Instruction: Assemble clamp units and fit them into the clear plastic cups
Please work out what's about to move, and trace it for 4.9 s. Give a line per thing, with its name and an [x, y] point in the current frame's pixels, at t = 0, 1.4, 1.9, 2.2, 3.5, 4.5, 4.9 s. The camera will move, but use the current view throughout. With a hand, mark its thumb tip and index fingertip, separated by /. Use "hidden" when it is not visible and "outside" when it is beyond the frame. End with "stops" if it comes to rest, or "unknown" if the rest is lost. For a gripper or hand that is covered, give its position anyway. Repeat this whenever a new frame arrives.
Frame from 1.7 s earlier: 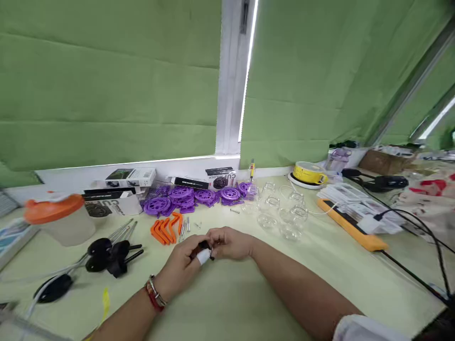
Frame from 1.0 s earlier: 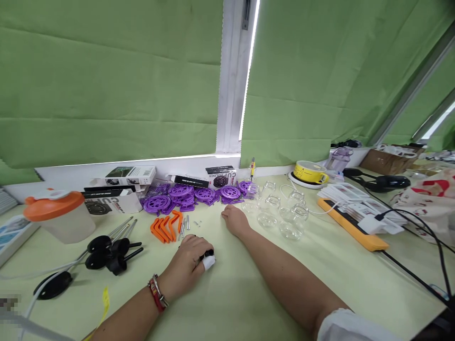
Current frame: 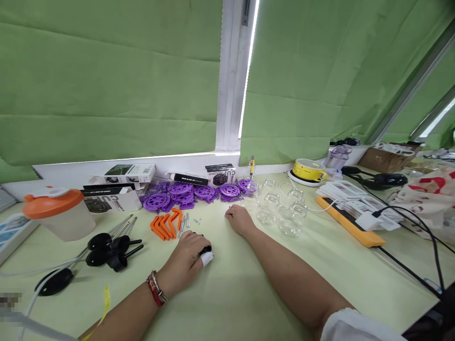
bunch of short black plastic pieces: [205, 250] [206, 248] [206, 250] [206, 248] [197, 245] [202, 244] [194, 247]
left hand: [210, 253]/[212, 255] [210, 252]/[211, 254] [210, 255]/[213, 255] [210, 253]/[211, 253] [202, 264]/[200, 235] [204, 273]/[203, 238] unknown
right hand: [228, 215]/[224, 218] [223, 217]/[216, 214] [230, 216]/[223, 211] [214, 234]/[214, 227] [210, 237]/[212, 235] [209, 231]/[209, 230] [197, 254]/[194, 229]

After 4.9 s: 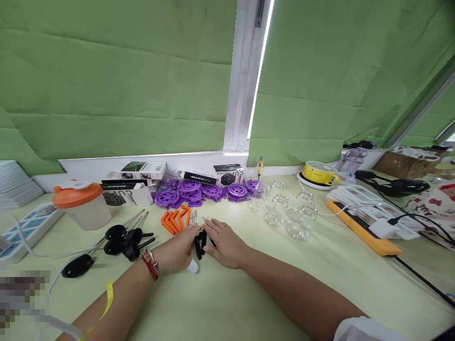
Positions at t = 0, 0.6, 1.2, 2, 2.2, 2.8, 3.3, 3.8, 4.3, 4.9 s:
bunch of short black plastic pieces: [201, 242] [203, 233] [219, 217] [228, 212] stops
black clamp body with metal rod: [134, 237] [134, 237] hidden hidden [139, 223] [163, 204] [198, 236] [202, 232] [205, 231] [207, 232]
orange angled lever: [186, 210] [186, 210] [186, 210] [186, 210] [184, 209] [193, 197] [226, 215] [226, 215] [219, 221] [215, 224]
right hand: [204, 250]/[202, 225] [204, 253]/[196, 235] [219, 221]/[216, 211] [186, 220]/[183, 217] [181, 219]/[182, 225] [196, 210]/[194, 203] [232, 219]/[233, 218] [231, 220]/[232, 218] [226, 226]/[233, 227] [222, 233]/[223, 224]

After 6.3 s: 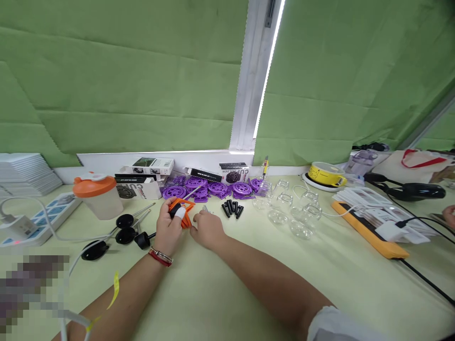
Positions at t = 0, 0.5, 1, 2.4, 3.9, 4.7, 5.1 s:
black clamp body with metal rod: [176, 209] [176, 209] [175, 209] [210, 232] [209, 232] [205, 232] [205, 229]
orange angled lever: [181, 202] [182, 201] [181, 201] [210, 228] [208, 229] [204, 228] [210, 224]
left hand: [183, 208]/[178, 198] [183, 208]/[178, 198] [181, 209]/[176, 197] [221, 239]/[227, 223] [223, 239]/[224, 226] [220, 236]/[220, 218] [216, 232]/[214, 219]
right hand: [193, 227]/[195, 224] [194, 233]/[192, 225] [194, 238]/[190, 227] [214, 223]/[214, 208] [214, 225]/[204, 221] [209, 229]/[203, 231] [237, 203]/[234, 201]

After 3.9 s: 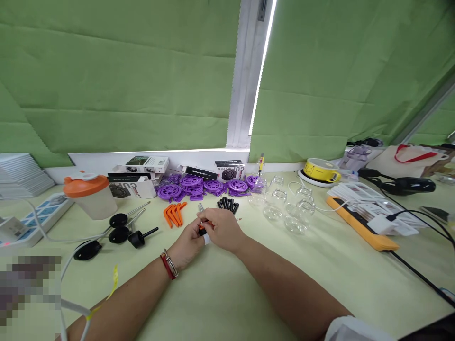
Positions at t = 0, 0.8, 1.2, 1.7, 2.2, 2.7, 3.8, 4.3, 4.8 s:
black clamp body with metal rod: [203, 230] [199, 230] [199, 227] [195, 221] [194, 220] [185, 215] [187, 218] stops
orange angled lever: [202, 226] [197, 226] [204, 221] [200, 215] [199, 213] [186, 205] stops
short black plastic piece: hidden hidden [230, 201] [240, 206] [239, 202] [207, 224] stops
left hand: [216, 236]/[217, 223] [213, 234]/[214, 216] [210, 229]/[208, 217] [206, 220]/[204, 219] [204, 218]/[202, 217] [193, 209]/[189, 208] [198, 224]/[194, 214] stops
right hand: [207, 222]/[198, 219] [202, 227]/[196, 229] [232, 200]/[229, 198] [240, 210]/[243, 201] [241, 208]/[241, 205] [208, 226]/[205, 227] stops

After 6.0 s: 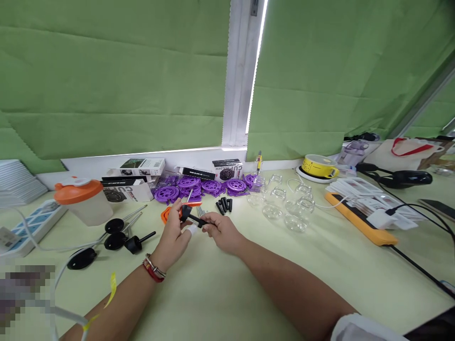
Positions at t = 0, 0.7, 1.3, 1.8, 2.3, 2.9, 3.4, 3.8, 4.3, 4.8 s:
black clamp body with metal rod: hidden [186, 211] [187, 214] [191, 217] [193, 219] [196, 224] [191, 235] [191, 240] stops
orange angled lever: hidden [181, 208] [187, 206] hidden hidden hidden [176, 248] stops
short black plastic piece: [204, 224] [205, 222] [201, 225] [201, 233] [202, 235] [202, 240] [198, 236] [195, 233] [191, 230] [191, 230]
right hand: [206, 227]/[200, 223] [203, 227]/[202, 224] [199, 229]/[202, 235] [195, 233]/[198, 237] [194, 232]/[199, 237] [192, 234]/[199, 238] [213, 213]/[209, 209] [207, 215]/[205, 215] [210, 216]/[207, 218] [198, 226]/[196, 224]

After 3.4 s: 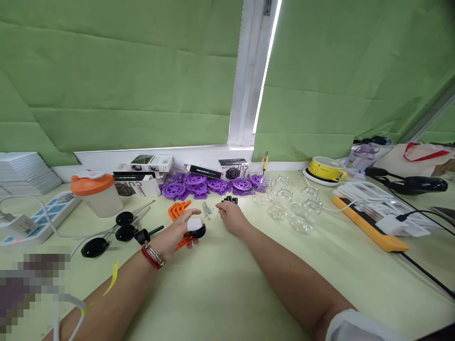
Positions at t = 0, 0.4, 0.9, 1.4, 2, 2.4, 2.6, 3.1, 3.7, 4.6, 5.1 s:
short black plastic piece: [205, 232] [202, 229] [198, 225] stops
left hand: [203, 220]/[202, 212] [201, 219]/[205, 227] [202, 217]/[206, 224] [202, 214]/[207, 226] [204, 218]/[205, 233] [204, 218]/[204, 233] [204, 218]/[204, 234] [202, 215]/[205, 233] [202, 216]/[206, 229] stops
right hand: [219, 211]/[215, 207] [213, 212]/[211, 213] [216, 214]/[213, 216] [206, 222]/[203, 220] [203, 231]/[202, 228] [201, 235]/[203, 226] [202, 237]/[202, 227] [202, 235]/[204, 224] stops

